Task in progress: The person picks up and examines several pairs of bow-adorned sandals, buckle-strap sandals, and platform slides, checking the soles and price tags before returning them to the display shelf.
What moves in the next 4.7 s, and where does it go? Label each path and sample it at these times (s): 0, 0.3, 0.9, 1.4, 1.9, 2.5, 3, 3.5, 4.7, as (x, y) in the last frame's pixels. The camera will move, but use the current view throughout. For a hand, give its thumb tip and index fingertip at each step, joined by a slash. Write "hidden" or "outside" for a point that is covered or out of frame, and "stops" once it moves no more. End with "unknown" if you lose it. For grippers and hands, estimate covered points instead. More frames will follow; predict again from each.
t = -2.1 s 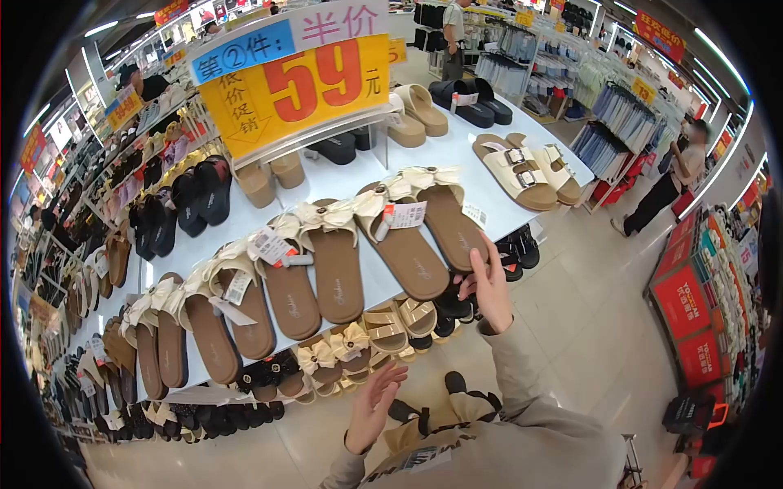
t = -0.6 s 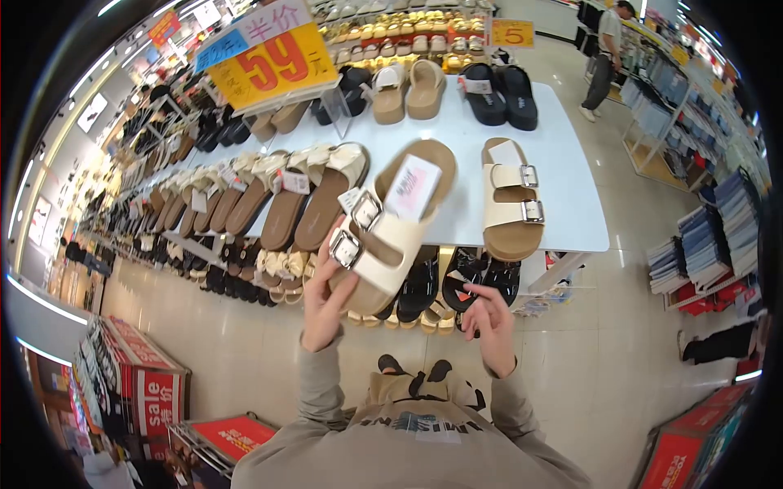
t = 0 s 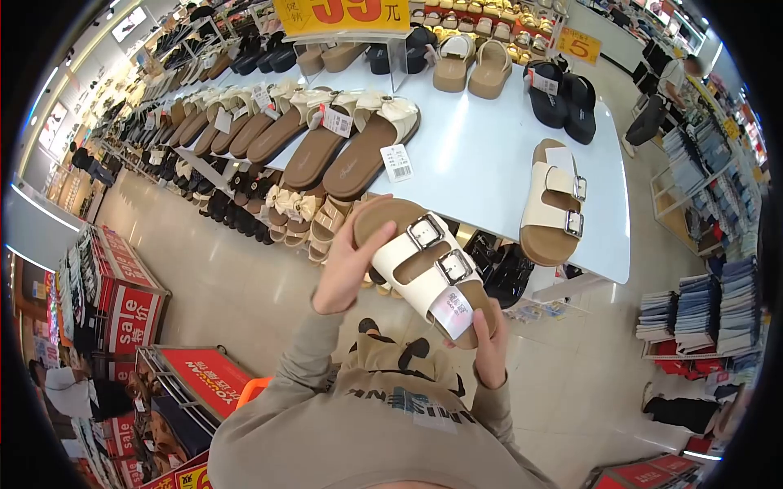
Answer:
cream double-buckle sandal: (422, 269) (431, 272) (441, 268) (468, 236) (480, 188) (492, 172) stops
cream double-buckle sandal: (553, 203) (553, 203) (553, 203) (553, 203) (553, 203) (554, 224) (532, 277) (514, 293) (523, 293)
left hand: (394, 224)/(393, 202) (415, 224)/(417, 202) (431, 221)/(434, 196) (445, 270)/(431, 221) (451, 254)/(434, 215) (444, 263)/(434, 226) (475, 277)/(483, 248) (516, 289)/(503, 247) (461, 347)/(476, 308)
right hand: (478, 311)/(473, 301) (470, 318)/(463, 307) (476, 315)/(473, 304) (487, 300)/(468, 289) (488, 280)/(481, 265) (564, 279)/(525, 282) (542, 353)/(542, 332) (507, 356)/(525, 332) (566, 284)/(584, 257)

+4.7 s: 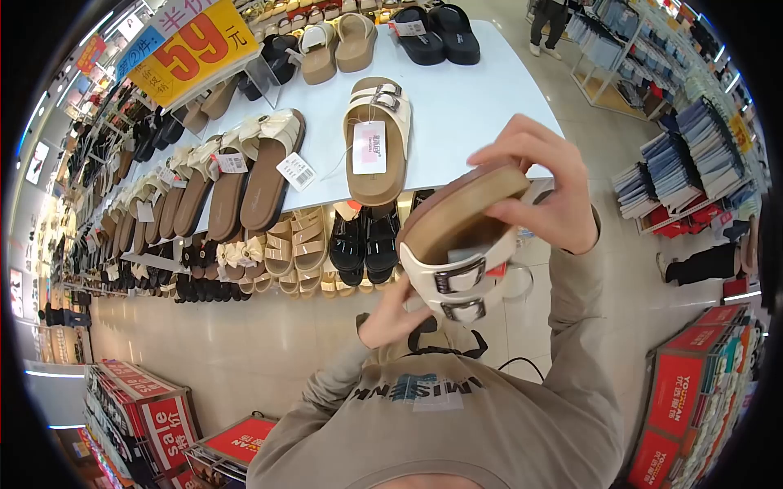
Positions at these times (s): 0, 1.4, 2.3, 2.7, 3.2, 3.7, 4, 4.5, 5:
cream double-buckle sandal: (376, 141) (376, 141) (376, 141) (376, 141) (376, 141) (376, 141) (372, 136) (426, 170) (439, 164)
cream double-buckle sandal: (462, 235) (378, 191) (388, 197) (392, 200) (408, 245) (368, 251) (334, 237) (335, 197) (374, 166)
left hand: (437, 313)/(432, 270) (412, 288)/(388, 240) (415, 288)/(394, 242) (415, 294)/(397, 247) (401, 338)/(398, 296) (369, 314)/(368, 306) (319, 290)/(336, 285) (317, 240)/(342, 238) (378, 212)/(341, 179)
right hand: (482, 208)/(483, 170) (399, 257)/(441, 198) (469, 222)/(410, 247) (476, 230)/(413, 256) (490, 207)/(458, 193) (397, 234)/(396, 203) (379, 217)/(382, 173) (446, 243)/(460, 201) (434, 238)/(456, 204)

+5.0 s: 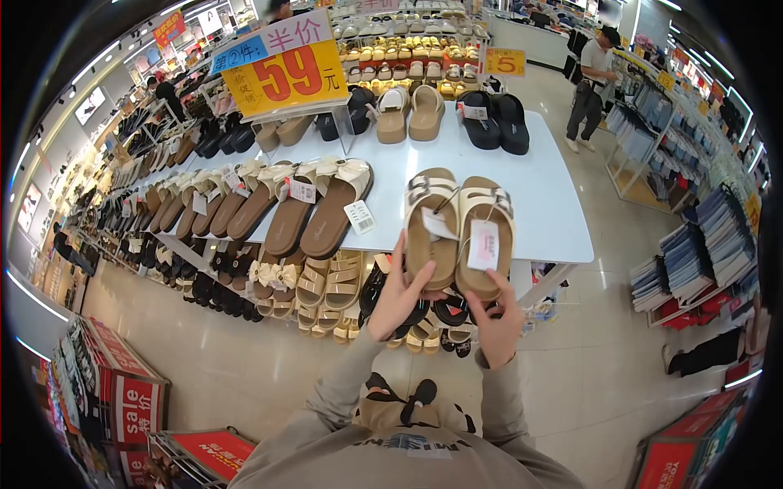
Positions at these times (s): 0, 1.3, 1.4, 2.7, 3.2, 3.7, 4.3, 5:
cream double-buckle sandal: (485, 237) (528, 214) stops
cream double-buckle sandal: (431, 229) (483, 210) stops
brown slide sandal with cream bow: (335, 209) (335, 209) (335, 209) (405, 226) (417, 216) stops
brown slide sandal with cream bow: (294, 209) (294, 209) (294, 209) (334, 215) (368, 213) stops
brown slide sandal with cream bow: (258, 202) (258, 202) (258, 202) (258, 202) (258, 202) (258, 202) (258, 202) (277, 211)
brown slide sandal with cream bow: (232, 200) (232, 200) (232, 200) (232, 200) (232, 200) (232, 200) (232, 202) (253, 208)
left hand: (431, 266)/(403, 233) (313, 247)/(303, 231) (315, 241)/(307, 226) (344, 246)/(312, 225) (372, 248)/(346, 222) (261, 273)/(252, 258) (215, 232)/(210, 215) (237, 239)/(235, 219)
right hand: (471, 296)/(493, 272) (353, 265)/(349, 284) (344, 252)/(341, 278) (410, 267)/(403, 286) (418, 257)/(403, 277) (347, 315)/(345, 324) (233, 236)/(235, 254) (253, 243)/(253, 267)

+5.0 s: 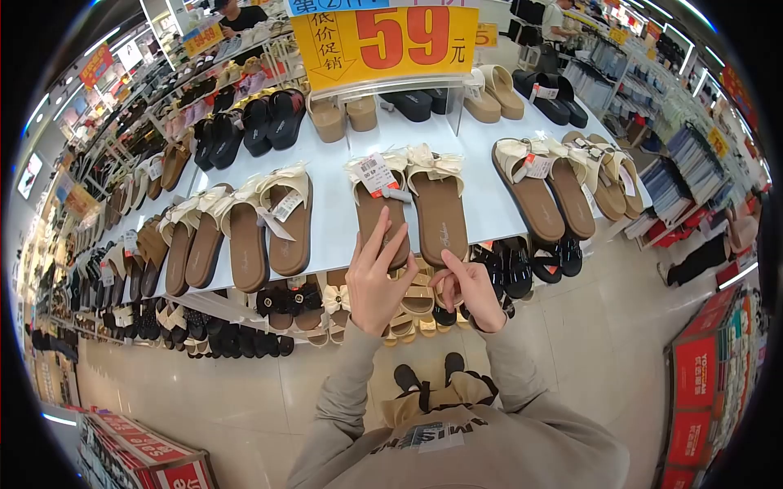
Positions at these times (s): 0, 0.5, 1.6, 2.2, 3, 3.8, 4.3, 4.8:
brown slide sandal with cream bow: (439, 207) (454, 192) stops
brown slide sandal with cream bow: (380, 211) (405, 200) stops
brown slide sandal with cream bow: (289, 221) (289, 221) (284, 220) (313, 220) stops
brown slide sandal with cream bow: (247, 235) (247, 235) (242, 235) (265, 224) stops
left hand: (409, 257)/(408, 228) (441, 242)/(441, 216) (249, 272)/(234, 245) (265, 261)/(254, 241) (175, 292)/(159, 270) (174, 290)/(162, 265) (189, 291)/(181, 267) (270, 398)/(268, 382)
right hand: (451, 253)/(437, 287) (471, 254)/(452, 287) (264, 263)/(259, 223) (284, 264)/(280, 228) (227, 344)/(222, 322) (181, 290)/(164, 258) (188, 288)/(168, 255) (288, 399)/(298, 375)

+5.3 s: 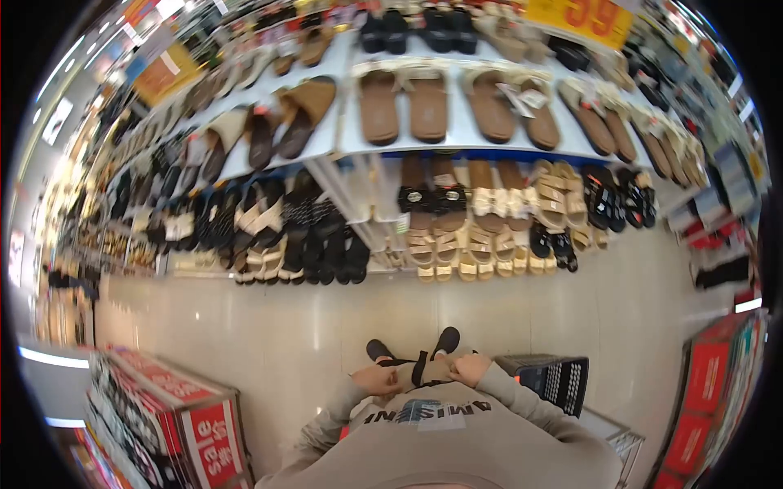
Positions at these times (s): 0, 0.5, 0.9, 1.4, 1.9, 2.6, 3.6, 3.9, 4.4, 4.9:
left hand: (402, 387)/(393, 381) (293, 407)/(297, 399) (245, 402)/(246, 393) (209, 356)/(208, 359) (158, 294)/(162, 296) (154, 310)/(158, 313) (153, 305)/(155, 302) (158, 309)/(160, 305) (156, 306)/(157, 306) (149, 292)/(150, 292)
right hand: (450, 378)/(460, 369) (318, 387)/(336, 379) (261, 380)/(268, 370) (219, 319)/(219, 312) (178, 285)/(179, 286) (164, 304)/(171, 303) (157, 308)/(162, 303) (155, 295)/(158, 287) (152, 292)/(153, 286) (157, 300)/(160, 299)

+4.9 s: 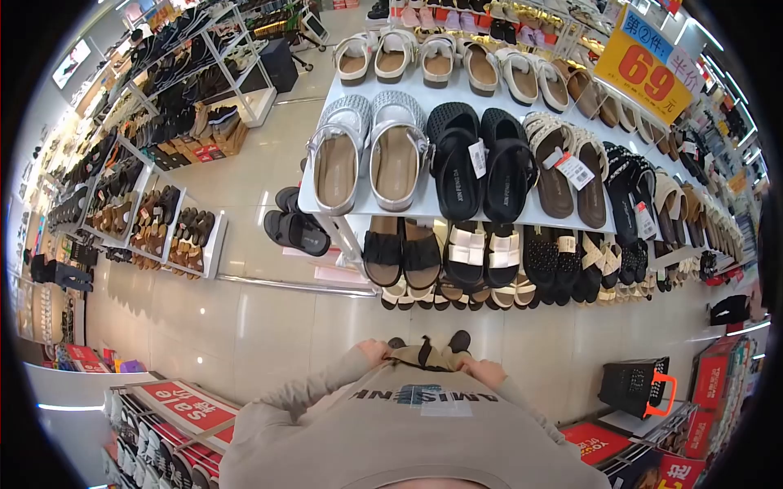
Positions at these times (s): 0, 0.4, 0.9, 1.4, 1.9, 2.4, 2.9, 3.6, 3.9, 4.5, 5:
black-strap platform slide with brown footbed: (421, 254) (421, 254) (421, 254) (421, 254) (425, 276) (381, 311) (351, 316) (346, 348) (352, 370) (408, 428) (368, 377)
left hand: (392, 360)/(387, 358) (371, 376)/(364, 375) (372, 386)/(361, 385) (378, 342)/(378, 341) (360, 316)/(371, 312) (349, 313)/(398, 289) (321, 334)/(364, 293) (319, 372)/(373, 315) (309, 364)/(363, 334) (371, 429)/(370, 409) (335, 395)/(331, 370)
right hand: (465, 375)/(461, 370) (441, 378)/(440, 365) (440, 383)/(435, 377) (418, 273)/(419, 281) (433, 307)/(426, 313) (409, 371)/(401, 363) (383, 386)/(405, 371) (370, 409)/(394, 390) (412, 406)/(436, 380) (464, 417)/(459, 410) (421, 343)/(416, 343)

